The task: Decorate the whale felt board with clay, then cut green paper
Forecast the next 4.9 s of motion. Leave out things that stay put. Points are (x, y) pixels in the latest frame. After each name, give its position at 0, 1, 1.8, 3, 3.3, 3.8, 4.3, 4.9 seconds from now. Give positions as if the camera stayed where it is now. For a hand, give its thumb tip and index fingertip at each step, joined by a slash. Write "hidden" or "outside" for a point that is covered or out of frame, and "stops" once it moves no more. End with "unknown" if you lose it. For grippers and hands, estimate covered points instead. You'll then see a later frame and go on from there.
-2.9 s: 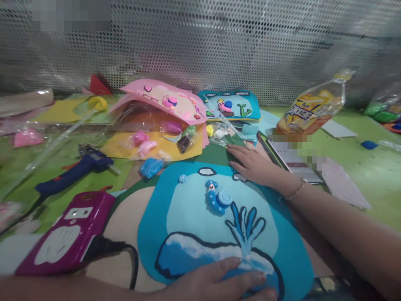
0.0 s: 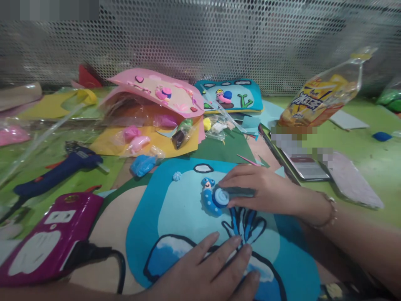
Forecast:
left hand: (238, 293)/(255, 276) (238, 296)/(255, 278) (237, 294)/(255, 276) outside/(258, 278) outside/(257, 277) outside/(256, 278) (240, 300)/(255, 271) outside/(255, 276)
right hand: (228, 205)/(219, 192) (229, 206)/(220, 193) (230, 213)/(219, 192) (223, 200)/(213, 196) (224, 199)/(213, 196) (230, 182)/(221, 186) (238, 164)/(231, 153) (247, 158)/(236, 158)

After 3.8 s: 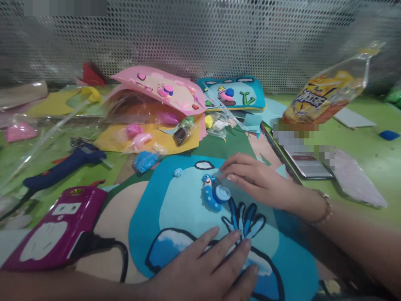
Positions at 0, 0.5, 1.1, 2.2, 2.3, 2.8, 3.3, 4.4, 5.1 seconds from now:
pink clay sculpting tool: hidden hidden hidden (259, 152) (259, 156) (247, 165) (238, 166) stops
blue whale felt board with blue clay snail: (217, 224) (217, 224) (217, 224) (212, 223) (209, 218) (206, 215) (217, 219) stops
left hand: (237, 295)/(255, 272) (238, 293)/(254, 265) (235, 295)/(254, 271) outside/(250, 257) (235, 300)/(247, 251) (229, 276)/(245, 247) (236, 288)/(247, 256) (234, 295)/(254, 271) (236, 296)/(254, 269)
right hand: (231, 178)/(221, 182) (239, 161)/(232, 151) (248, 155)/(238, 156) (255, 148)/(254, 158) (260, 149)/(254, 157) (236, 173)/(239, 184) (238, 165)/(231, 175) (235, 173)/(226, 180) (232, 171)/(220, 174)

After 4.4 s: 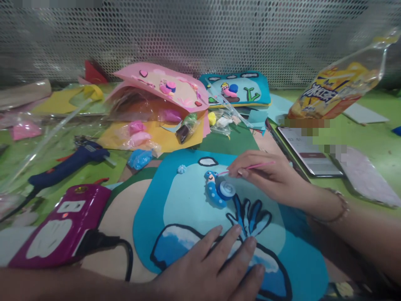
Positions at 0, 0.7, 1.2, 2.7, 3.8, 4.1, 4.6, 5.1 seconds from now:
pink clay sculpting tool: (244, 168) (242, 166) (244, 166) (258, 163) (255, 167) (256, 166) (256, 171) (275, 157)
left hand: (240, 295)/(261, 271) (242, 296)/(261, 269) (232, 267)/(248, 231) (243, 300)/(266, 282) stops
right hand: (241, 170)/(231, 178) (237, 169)/(224, 172) (238, 168)/(224, 174) (253, 161)/(247, 164) (251, 164)/(245, 167) (251, 164)/(244, 168) (248, 164)/(236, 147) (249, 169)/(243, 189)

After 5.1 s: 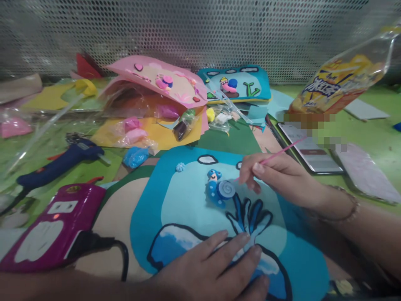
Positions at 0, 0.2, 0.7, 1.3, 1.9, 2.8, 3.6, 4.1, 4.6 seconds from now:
pink clay sculpting tool: (276, 155) (261, 160) (258, 162) (258, 159) (246, 151) (248, 166) stops
right hand: (248, 167)/(242, 188) (240, 172)/(235, 191) (237, 175)/(232, 194) (241, 170)/(237, 189) (242, 160)/(249, 180) (240, 166)/(229, 174) (240, 163)/(233, 174) (240, 163)/(232, 175) (240, 165)/(230, 174)

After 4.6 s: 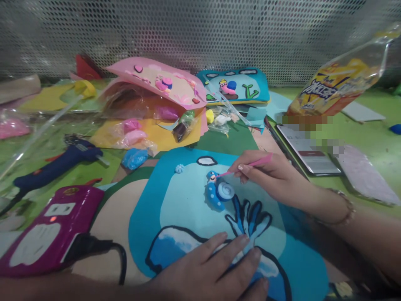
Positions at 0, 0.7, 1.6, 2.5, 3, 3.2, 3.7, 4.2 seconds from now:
pink clay sculpting tool: (246, 167) (243, 168) (241, 168) (237, 171) (232, 169) (233, 168) (235, 167) (234, 172)
left hand: (241, 300)/(264, 283) outside/(264, 283) outside/(265, 283) (231, 268)/(246, 235) (230, 264)/(246, 234) (233, 268)/(246, 235) (233, 270)/(247, 235) (230, 265)/(247, 235)
right hand: (239, 166)/(229, 176) (238, 168)/(229, 178) (240, 168)/(224, 175) (235, 172)/(218, 175) (233, 168)/(217, 173) (233, 166)/(218, 171) (232, 166)/(217, 173) (233, 172)/(217, 176)

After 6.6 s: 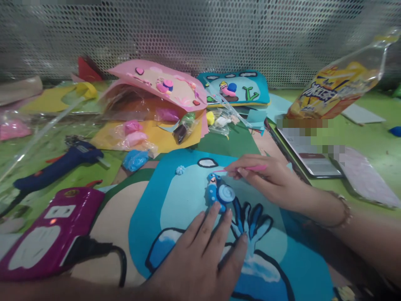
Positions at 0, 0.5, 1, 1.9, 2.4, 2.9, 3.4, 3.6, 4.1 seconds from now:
left hand: (233, 274)/(246, 239) (230, 267)/(246, 238) (239, 284)/(247, 239) (237, 283)/(239, 211) (236, 280)/(240, 212) stops
right hand: (240, 172)/(224, 175) (239, 179)/(224, 182) (242, 164)/(229, 174) (241, 169)/(227, 176) stops

